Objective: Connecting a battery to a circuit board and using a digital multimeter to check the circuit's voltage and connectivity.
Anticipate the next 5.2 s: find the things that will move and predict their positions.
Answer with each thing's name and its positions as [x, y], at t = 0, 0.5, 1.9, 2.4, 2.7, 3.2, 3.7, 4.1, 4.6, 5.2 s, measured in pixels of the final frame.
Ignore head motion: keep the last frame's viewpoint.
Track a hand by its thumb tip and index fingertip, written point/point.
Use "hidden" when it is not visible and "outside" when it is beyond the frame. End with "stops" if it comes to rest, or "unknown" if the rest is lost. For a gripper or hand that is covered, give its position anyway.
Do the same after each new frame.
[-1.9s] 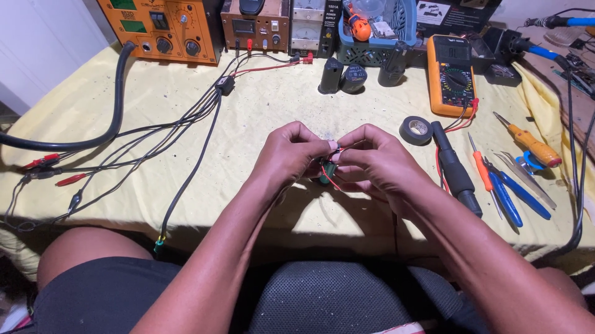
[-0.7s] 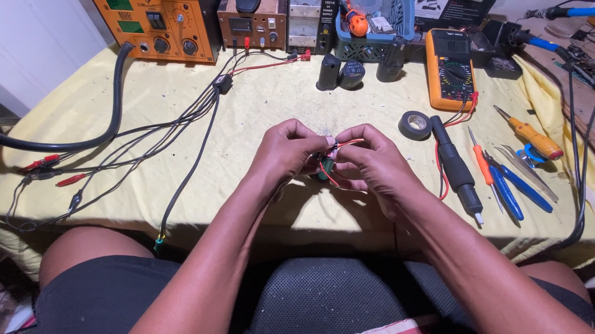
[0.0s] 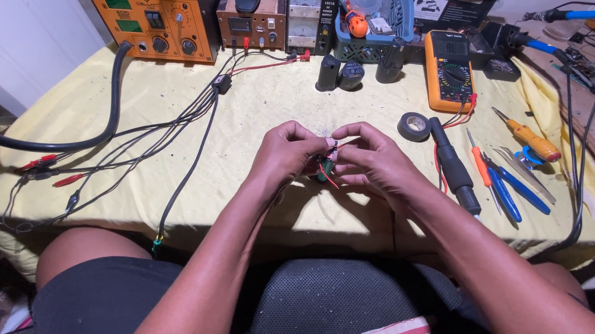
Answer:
right hand: [330, 159]/[331, 138] [330, 159]/[329, 140] [333, 159]/[330, 138] [338, 137]/[331, 140] [336, 141]/[335, 144] [335, 140]/[333, 141] [334, 140]/[331, 142] stops

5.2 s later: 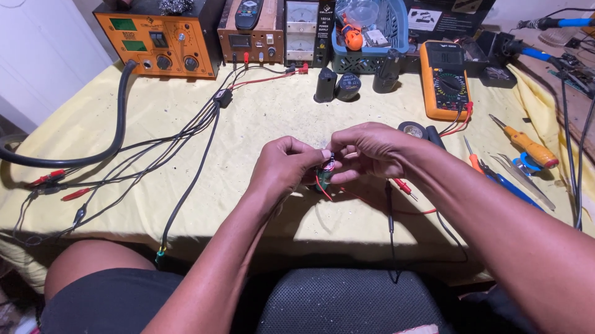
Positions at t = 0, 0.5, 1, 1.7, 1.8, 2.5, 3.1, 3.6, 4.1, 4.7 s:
green and blue battery pack with circuit board: [324, 175] [325, 175] [323, 173] [319, 171] [319, 171] [319, 171] [320, 169] [306, 162] [305, 170] [303, 172]
left hand: [335, 157]/[318, 159] [334, 156]/[317, 158] [333, 157]/[320, 156] [296, 165]/[291, 167] [294, 189]/[290, 179] [328, 194]/[321, 166] [334, 189]/[326, 175] [321, 173]/[313, 154] [309, 177]/[321, 160] [303, 175]/[316, 164]
right hand: [326, 152]/[326, 152] [350, 139]/[349, 145] [359, 193]/[357, 200] [357, 204]/[348, 202] stops

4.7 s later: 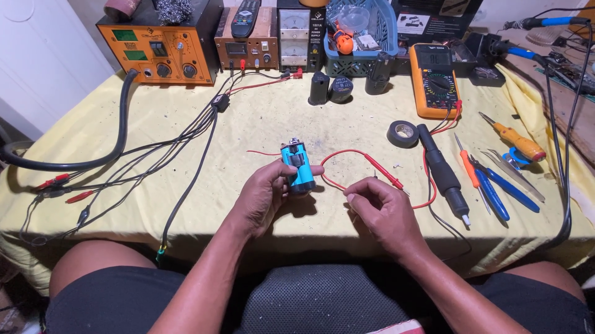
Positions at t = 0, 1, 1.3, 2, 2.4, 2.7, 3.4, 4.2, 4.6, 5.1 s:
green and blue battery pack with circuit board: [297, 167] [298, 155] stops
black multimeter probe: [377, 179] [377, 179] [377, 179] [377, 179] [377, 179] [377, 179] [377, 179] [381, 198] [354, 205] [312, 184]
left hand: [298, 170]/[311, 160] [298, 180]/[297, 147] [275, 178]/[282, 148] [275, 132]/[278, 126] [298, 136]/[292, 130] [299, 139]/[294, 131] [265, 140]/[269, 139] [364, 208]/[369, 203] [350, 216]/[371, 185] [331, 173]/[324, 145]
right hand: [352, 198]/[344, 195] [354, 198]/[345, 196] [353, 198]/[344, 195] [351, 199]/[342, 196] [353, 198]/[344, 195] [352, 198]/[343, 195] [357, 189]/[352, 183] [380, 206]/[387, 208] [358, 204]/[352, 197] [383, 181]/[381, 177]

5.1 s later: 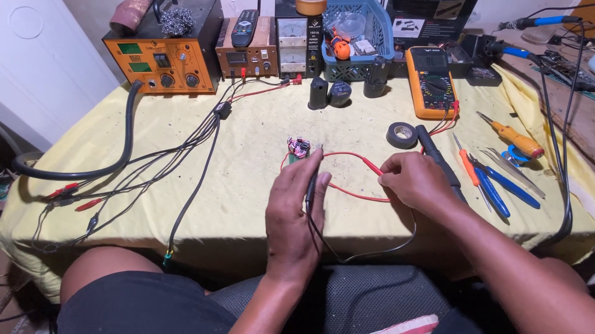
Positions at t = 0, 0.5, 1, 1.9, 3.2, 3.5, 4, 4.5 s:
red multimeter probe: [378, 172] [409, 146] [368, 151] [341, 156] [372, 155] [334, 131] stops
black multimeter probe: [311, 186] [275, 154] [276, 150] [275, 150] [276, 149] [275, 150] [278, 154] [280, 151]
left hand: [329, 174]/[322, 147] [296, 147]/[291, 138] [297, 147]/[297, 145] [297, 145]/[297, 145] [298, 147]/[297, 145] [296, 148]/[296, 146] [296, 152]/[299, 153] [299, 150]/[303, 152]
right hand: [383, 182]/[381, 178] [396, 150]/[385, 141] [351, 156]/[352, 138] [327, 160]/[328, 143] [376, 166]/[363, 146] [413, 152]/[388, 141] [442, 93]/[451, 98] [433, 89]/[444, 90]

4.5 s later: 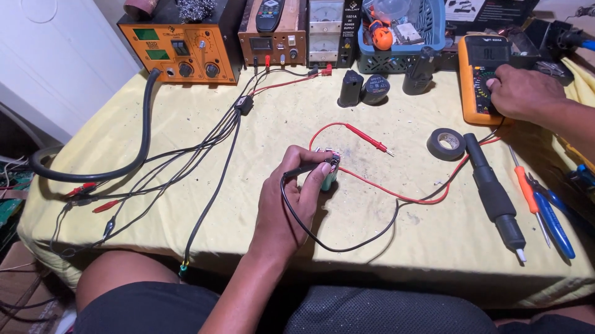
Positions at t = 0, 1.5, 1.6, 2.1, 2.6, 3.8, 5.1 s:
red multimeter probe: [367, 138] [367, 138] [367, 138] [386, 138] [433, 174] [387, 163] [385, 163]
right hand: [487, 82]/[500, 83] [418, 123]/[415, 127] [394, 130]/[390, 126] [394, 156]/[393, 158] [397, 170]/[403, 167] [356, 159]/[353, 148] [356, 160]/[351, 149]

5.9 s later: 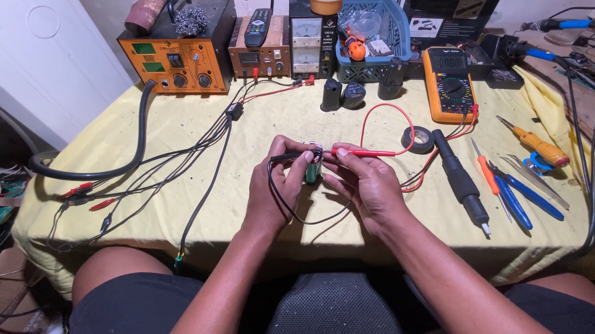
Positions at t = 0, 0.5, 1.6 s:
red multimeter probe: [361, 153] [361, 152] [383, 172]
black multimeter probe: [290, 157] [290, 157] [374, 267]
left hand: [311, 152]/[310, 151] [310, 152]/[311, 150] [358, 300]/[396, 270]
right hand: [337, 152]/[333, 147] [338, 151]/[333, 147] [416, 274]/[420, 302]

